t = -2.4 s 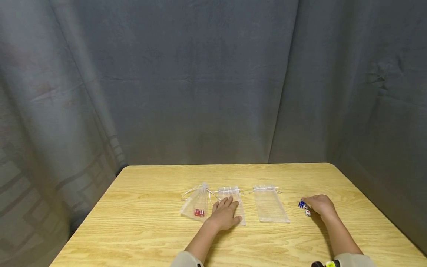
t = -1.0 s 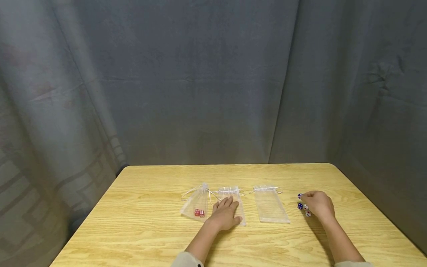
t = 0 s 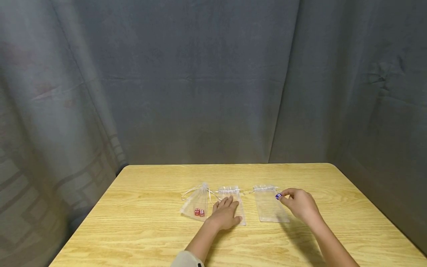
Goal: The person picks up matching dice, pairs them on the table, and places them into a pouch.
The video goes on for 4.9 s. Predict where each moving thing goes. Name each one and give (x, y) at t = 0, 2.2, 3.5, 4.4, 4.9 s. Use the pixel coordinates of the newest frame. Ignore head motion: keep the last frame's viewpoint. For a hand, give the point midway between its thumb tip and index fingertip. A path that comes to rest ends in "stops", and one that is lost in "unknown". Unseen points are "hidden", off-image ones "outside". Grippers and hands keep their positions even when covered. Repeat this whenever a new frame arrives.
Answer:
blue die: (278, 197) (251, 236) stops
right hand: (284, 199) (259, 220) (296, 204) (307, 207) (306, 209)

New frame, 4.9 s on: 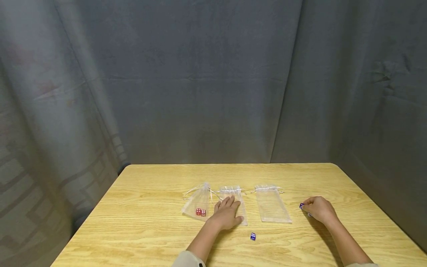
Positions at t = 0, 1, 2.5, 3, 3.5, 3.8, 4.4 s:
blue die: (302, 205) (296, 201) (264, 227) (262, 235) (262, 238) stops
right hand: (308, 209) (302, 205) (269, 233) (264, 241) (266, 245) (266, 240) unknown

